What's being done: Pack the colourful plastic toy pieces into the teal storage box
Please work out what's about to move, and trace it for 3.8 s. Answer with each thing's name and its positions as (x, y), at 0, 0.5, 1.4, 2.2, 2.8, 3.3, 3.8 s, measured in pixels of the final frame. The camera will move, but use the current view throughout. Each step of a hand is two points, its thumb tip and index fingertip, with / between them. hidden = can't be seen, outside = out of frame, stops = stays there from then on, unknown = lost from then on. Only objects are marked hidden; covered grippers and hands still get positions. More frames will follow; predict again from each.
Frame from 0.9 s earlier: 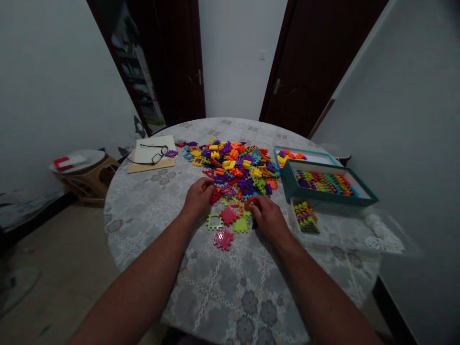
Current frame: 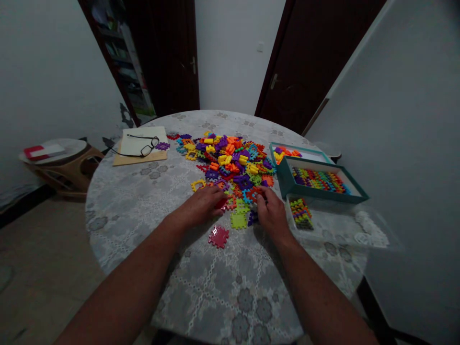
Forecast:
red square toy tile: (220, 195) (227, 197) (224, 193) (226, 201) (230, 214) (228, 221) (229, 219)
red square toy tile: (255, 196) (244, 198) hidden (247, 202) hidden hidden hidden
lime green square toy tile: (239, 219) (239, 219) (239, 219) (239, 219) (240, 220) (240, 220) (238, 206)
right hand: (260, 196)/(255, 189) (246, 202)/(244, 193) (233, 218)/(233, 206) (253, 201)/(249, 205) (241, 211)/(234, 214) (241, 228)/(244, 220) (244, 211)/(244, 215)

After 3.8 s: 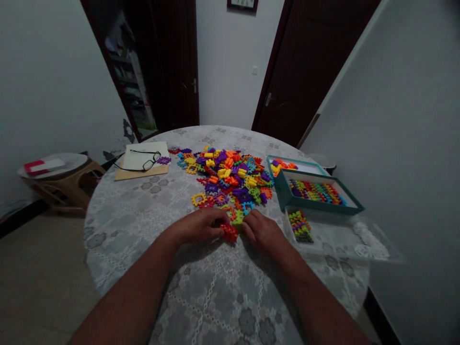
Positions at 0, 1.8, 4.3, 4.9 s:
red square toy tile: (229, 233) (239, 223) hidden hidden
dark purple triangle toy pieces: hidden hidden (259, 233) (301, 227)
left hand: (222, 234)/(227, 230) (231, 226)/(238, 213) unknown
right hand: (244, 224)/(244, 228) (241, 229)/(241, 224) (259, 239)/(258, 231) (309, 230)/(301, 228)

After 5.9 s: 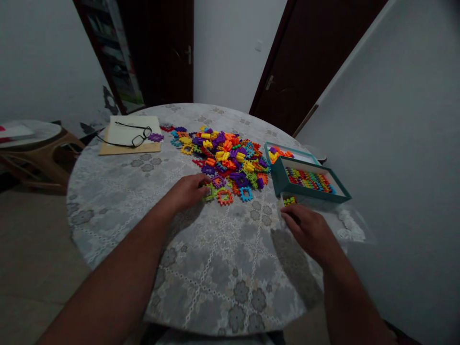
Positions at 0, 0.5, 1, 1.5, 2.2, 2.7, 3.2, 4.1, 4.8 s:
stack of colourful square toy frames: hidden (220, 195) (225, 200) (218, 207) (224, 207) (224, 205) (225, 206) (224, 207) (226, 204)
light blue square toy frame: (246, 194) (246, 194) (246, 194) (246, 194) (242, 194) (230, 198) hidden hidden hidden
left hand: (208, 189)/(211, 186) (210, 194)/(214, 194) (219, 201)/(224, 196) (219, 210)/(221, 209) (220, 206)/(221, 206) (219, 208)/(225, 198) (219, 207)/(225, 205) (219, 206)/(224, 203) (219, 205)/(227, 194)
right hand: (284, 215)/(280, 215) (227, 207)/(226, 204) (234, 201)/(233, 205) (224, 208)/(221, 212) (241, 201)/(245, 198) (233, 207)/(233, 211) (234, 199)/(228, 203) (244, 203)/(242, 198) (238, 201)/(231, 202)

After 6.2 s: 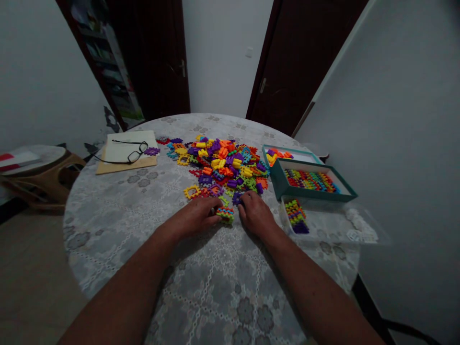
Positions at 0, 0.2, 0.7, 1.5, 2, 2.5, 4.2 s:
stack of colourful square toy frames: (225, 216) (225, 215) (226, 212) (223, 213) (223, 209) (289, 167) (287, 173)
left hand: (219, 218)/(221, 214) (220, 218)/(222, 213) (219, 218)/(224, 212) (220, 215)/(226, 206) (220, 215)/(225, 202) (227, 216)/(229, 203) (199, 190)/(202, 188)
right hand: (240, 205)/(239, 201) (246, 198)/(242, 198) (239, 203)/(235, 207) (228, 212)/(223, 210) (223, 219)/(224, 209) (288, 171)/(290, 167) (284, 179)/(286, 181)

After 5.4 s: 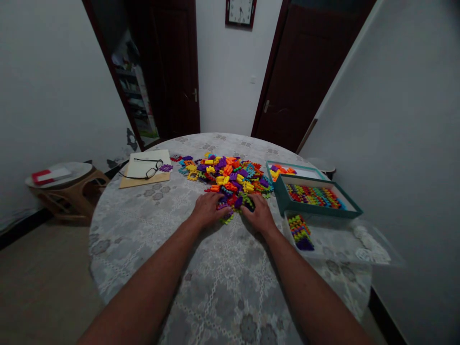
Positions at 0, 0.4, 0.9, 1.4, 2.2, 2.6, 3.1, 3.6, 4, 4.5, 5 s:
purple ridged toy pieces: hidden hidden hidden (253, 224) (260, 224) (260, 223) (241, 240) (243, 240) (226, 236) (255, 221) (237, 231)
handful of mixed colourful toy pieces: (234, 203) (236, 220) (233, 224) (235, 226) (233, 227) (233, 227) (226, 230) stops
left hand: (229, 209)/(225, 198) (235, 224)/(232, 213) (226, 226)/(228, 212) (221, 217)/(224, 215) (218, 208)/(220, 210) (218, 213)/(221, 212) (216, 221)/(226, 215) (219, 221)/(225, 216) (217, 214)/(222, 209) (217, 209)/(219, 207) (236, 236)/(239, 224)
right hand: (243, 206)/(245, 196) (243, 227)/(240, 210) (252, 237)/(242, 214) (252, 225)/(249, 211) (254, 225)/(252, 214) (253, 226)/(254, 218) (242, 242)/(232, 231) (239, 241)/(230, 230) (227, 244)/(220, 232) (245, 223)/(249, 214) (235, 239)/(233, 226)

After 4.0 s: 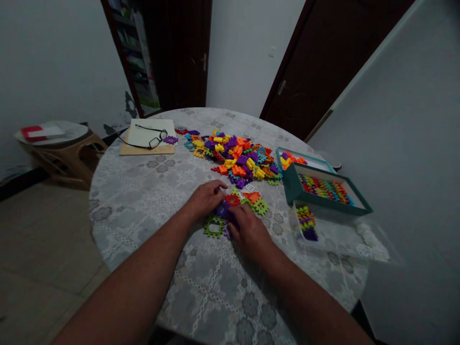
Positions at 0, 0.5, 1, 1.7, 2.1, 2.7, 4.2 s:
purple ridged toy pieces: (230, 217) (262, 205) (243, 213) (297, 157) (297, 161) hidden hidden
handful of mixed colourful toy pieces: (230, 209) (230, 209) (230, 209) (230, 209) (230, 209) (231, 213) (239, 206)
left hand: (224, 194)/(228, 190) (225, 189)/(227, 187) (245, 219)/(248, 207) (233, 199)/(237, 189) (212, 205)/(226, 190) unknown
right hand: (231, 225)/(226, 212) (254, 207)/(257, 198) (243, 221)/(242, 208) (292, 167)/(290, 157) (311, 152)/(315, 144) (245, 229)/(236, 213) (256, 217)/(254, 207)

